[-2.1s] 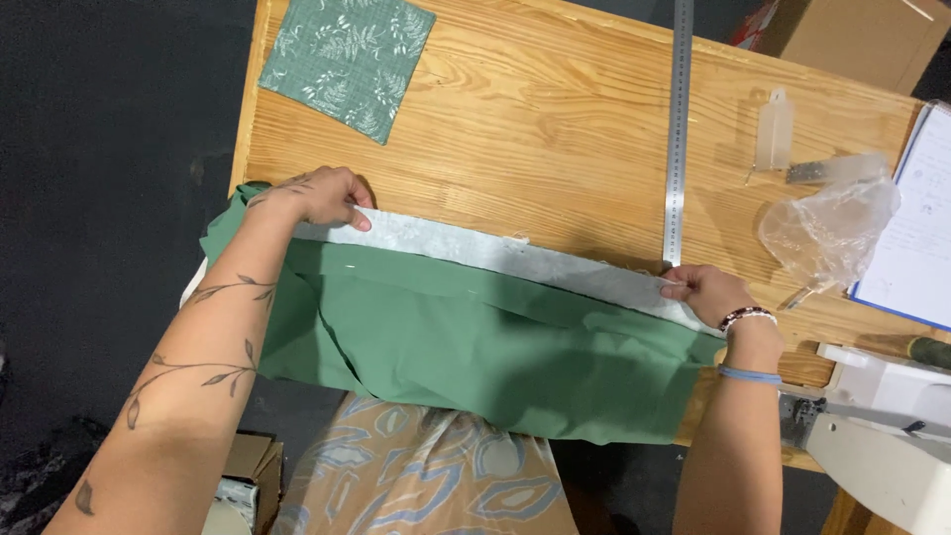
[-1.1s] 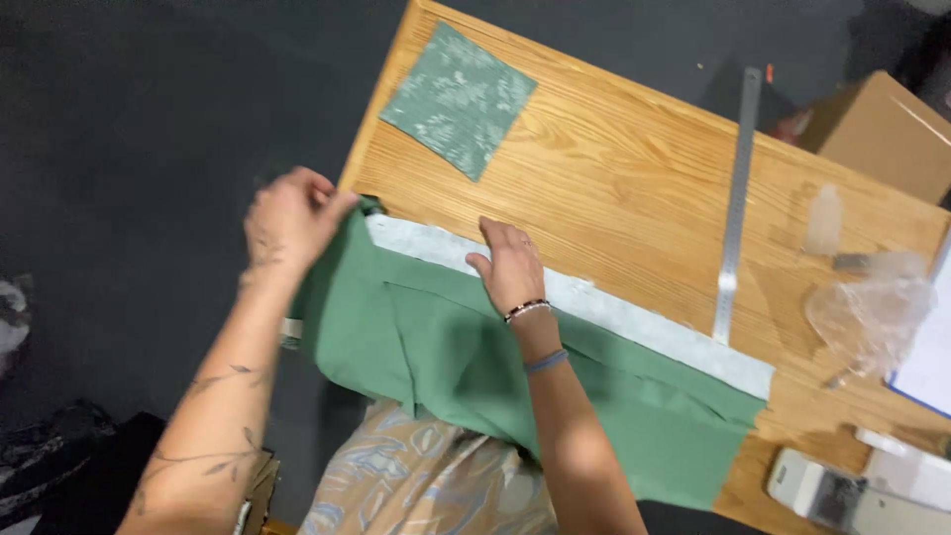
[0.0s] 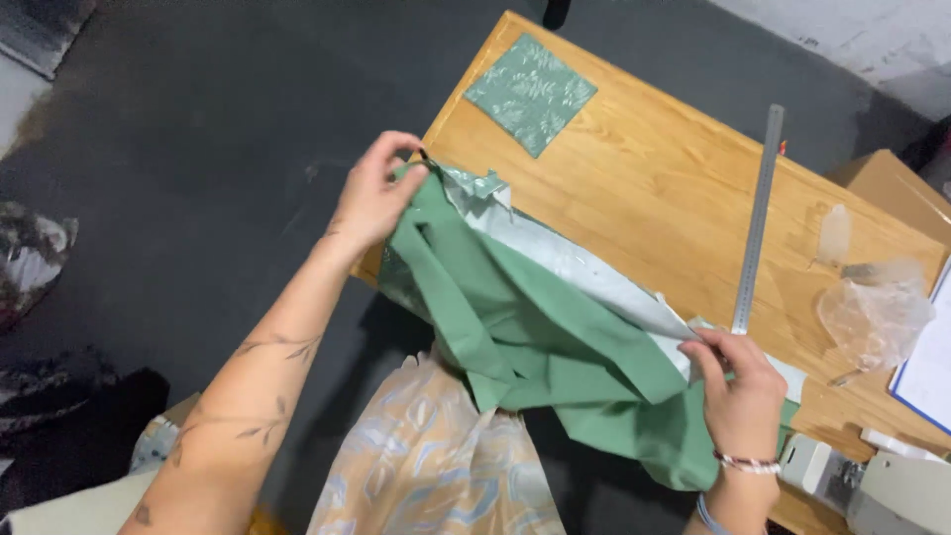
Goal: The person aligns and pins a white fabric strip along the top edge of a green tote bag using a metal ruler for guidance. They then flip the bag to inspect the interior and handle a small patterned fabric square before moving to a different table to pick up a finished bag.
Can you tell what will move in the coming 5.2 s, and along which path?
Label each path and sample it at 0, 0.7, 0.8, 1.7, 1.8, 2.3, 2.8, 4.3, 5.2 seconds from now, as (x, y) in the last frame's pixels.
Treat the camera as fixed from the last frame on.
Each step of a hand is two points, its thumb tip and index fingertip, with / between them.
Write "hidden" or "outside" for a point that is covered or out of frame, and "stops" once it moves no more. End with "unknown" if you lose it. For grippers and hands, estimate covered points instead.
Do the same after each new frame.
green tote bag with white top strip: (553, 327) (538, 321) (545, 328) (531, 395) (531, 407) (565, 331) (553, 298) (572, 277) (563, 277)
left hand: (421, 170)/(423, 152) (527, 183)/(557, 203) (544, 203)/(547, 207) (348, 239)/(352, 246) (325, 248)/(328, 258) (447, 146)/(448, 144) (457, 150)/(461, 152) (500, 194)/(513, 153) (499, 177)/(504, 175)
right hand: (689, 347)/(693, 341) (604, 346)/(605, 335) (610, 357)/(610, 348) (721, 451)/(723, 447) (724, 456)/(724, 448) (633, 302)/(640, 293) (611, 284)/(623, 278) (498, 186)/(497, 182) (506, 196)/(519, 190)

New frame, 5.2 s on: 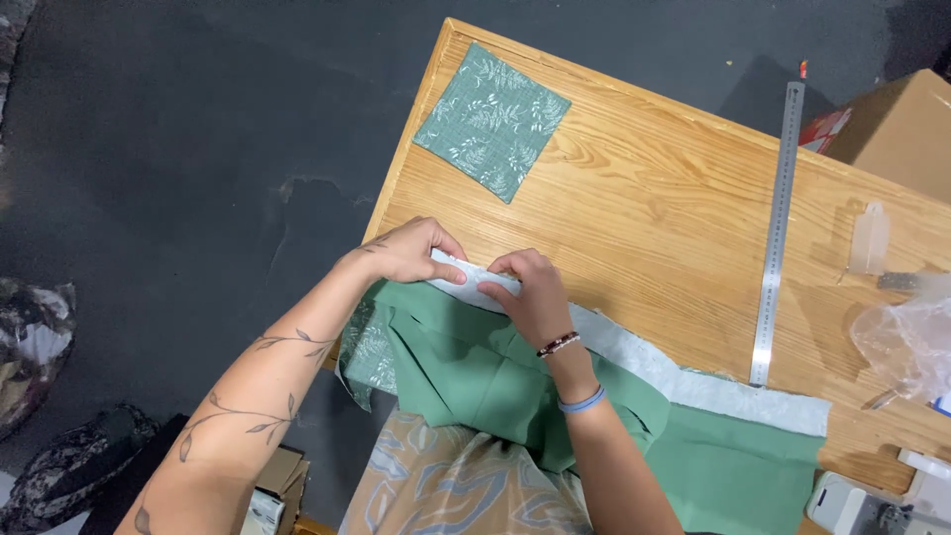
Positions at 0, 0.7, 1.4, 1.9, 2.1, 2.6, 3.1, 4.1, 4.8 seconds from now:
left hand: (462, 279)/(469, 270) (461, 291)/(466, 282) (456, 299)/(463, 292) (454, 302)/(463, 296) (451, 290)/(455, 282) (453, 296)/(453, 285) (452, 300)/(451, 285) (447, 299)/(452, 284) (441, 305)/(456, 296)
right hand: (476, 288)/(490, 274) (484, 283)/(487, 304) (473, 299)/(477, 296) (469, 304)/(473, 301) (500, 289)/(499, 285) (467, 292)/(473, 293) (468, 292)/(476, 292) (460, 292)/(462, 292) (454, 316)/(460, 312)

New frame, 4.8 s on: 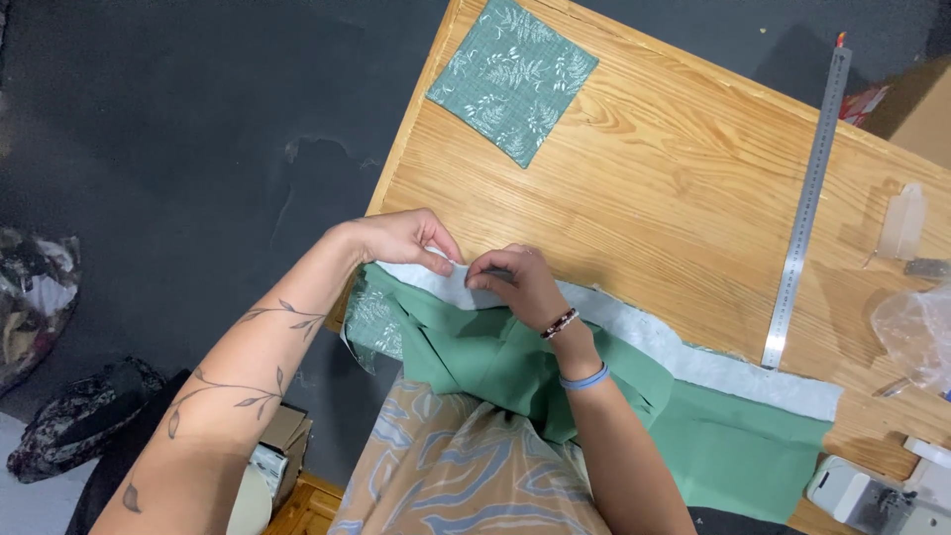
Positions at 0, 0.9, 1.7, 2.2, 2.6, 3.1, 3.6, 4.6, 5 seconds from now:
green tote bag with white top strip: (553, 372) (574, 363) (586, 375) (588, 386) (591, 388) (595, 390) (590, 385) stops
left hand: (450, 271)/(466, 262) (484, 261)/(480, 237) (460, 259)/(459, 249) (597, 348)/(603, 314) (596, 335)/(596, 306) (594, 330)/(594, 319) (592, 325)/(595, 314) (583, 328)/(593, 316) (584, 330)/(590, 318)
right hand: (464, 282)/(471, 278) (624, 298)/(640, 261) (600, 314)/(600, 298) (589, 326)/(611, 297) (610, 337)/(635, 312) (609, 335)/(612, 325) (611, 330)/(617, 316) (602, 333)/(603, 330) (595, 332)/(597, 332)

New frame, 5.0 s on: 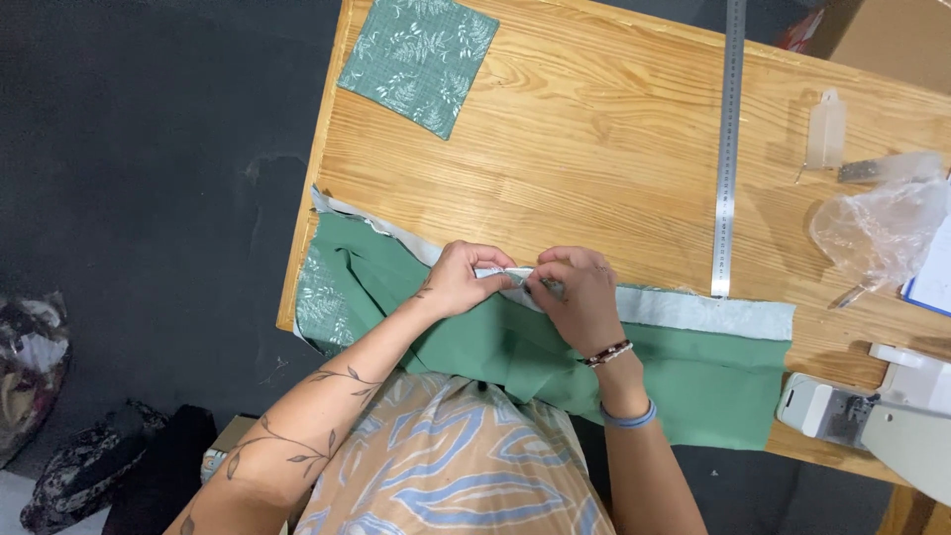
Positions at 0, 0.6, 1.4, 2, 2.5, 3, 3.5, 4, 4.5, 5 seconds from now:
right hand: (530, 285)/(532, 284) (541, 264)/(538, 283) (528, 285)/(529, 281) (563, 251)/(556, 253) (550, 256)/(550, 258) (537, 264)/(539, 262) (524, 284)/(528, 273) (524, 280)/(531, 272) (535, 289)/(542, 289) (528, 282)/(536, 282)

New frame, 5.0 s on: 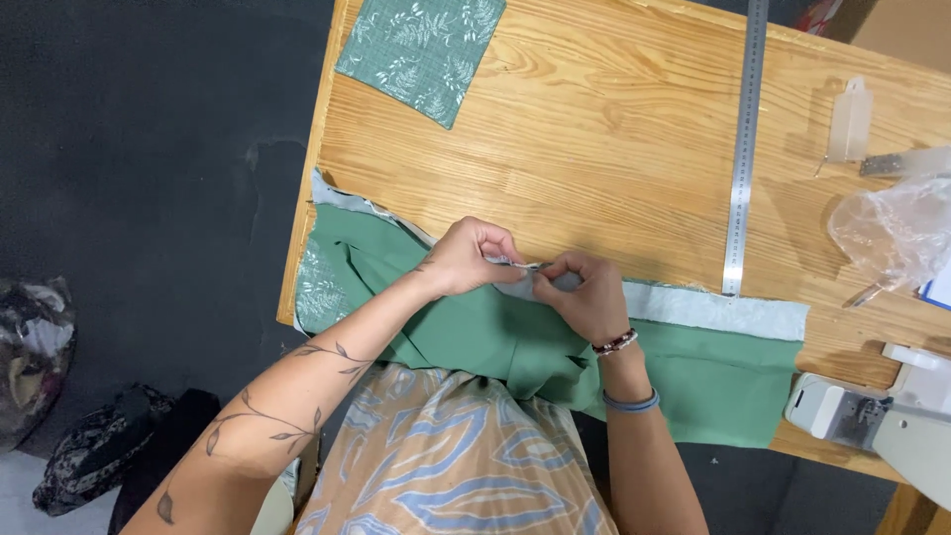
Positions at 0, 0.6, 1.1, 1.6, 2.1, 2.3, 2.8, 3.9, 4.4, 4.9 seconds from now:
green tote bag with white top strip: (528, 333) (530, 334) (528, 336) (528, 338) (530, 335) (531, 335) (537, 344) (540, 335) (535, 306) (543, 308)
left hand: (531, 279)/(532, 262) (504, 276)/(517, 267) (500, 273)/(519, 269) (506, 291)/(525, 283) (500, 281)/(531, 264) (544, 312)/(557, 280) (528, 309)/(533, 283) (452, 268)/(447, 253) (513, 230)/(511, 219) (557, 266)/(561, 233)
right hand: (533, 279)/(542, 279) (531, 286)/(534, 280) (530, 294)/(532, 282) (515, 307)/(524, 292) (562, 308)/(570, 270) (561, 312)/(571, 273) (576, 328)/(575, 299) (605, 298)/(602, 291) (644, 274)/(648, 266) (657, 285)/(662, 285)

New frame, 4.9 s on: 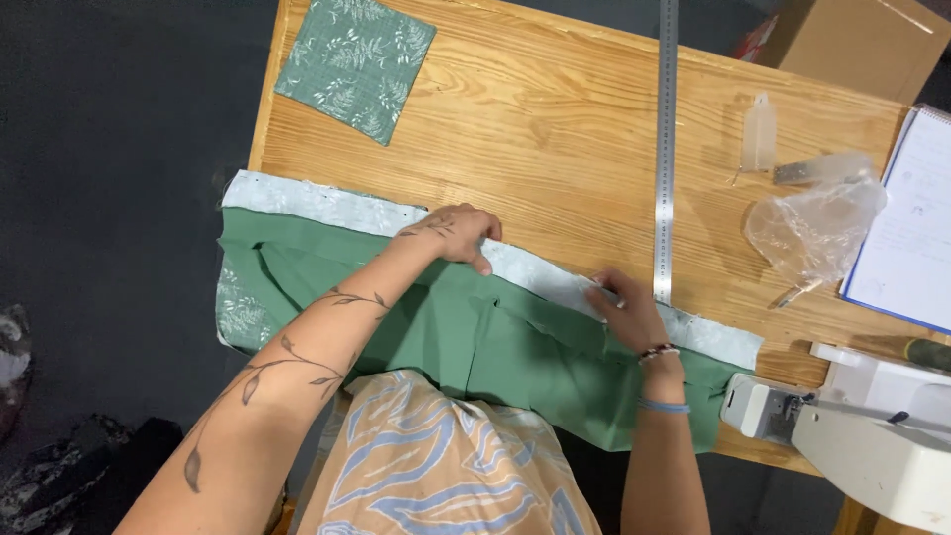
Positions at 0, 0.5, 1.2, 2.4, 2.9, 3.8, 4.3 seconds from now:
left hand: (487, 273)/(493, 242) (498, 285)/(496, 257) (488, 285)/(491, 273) (481, 306)/(495, 245) (470, 283)/(474, 251) (467, 281)/(463, 270) (474, 282)/(470, 269)
right hand: (587, 290)/(593, 290) (600, 312)/(599, 310) (582, 295)/(587, 280) (478, 285)/(489, 288) (506, 280)/(507, 263) (486, 282)/(484, 274) (476, 281)/(476, 271)

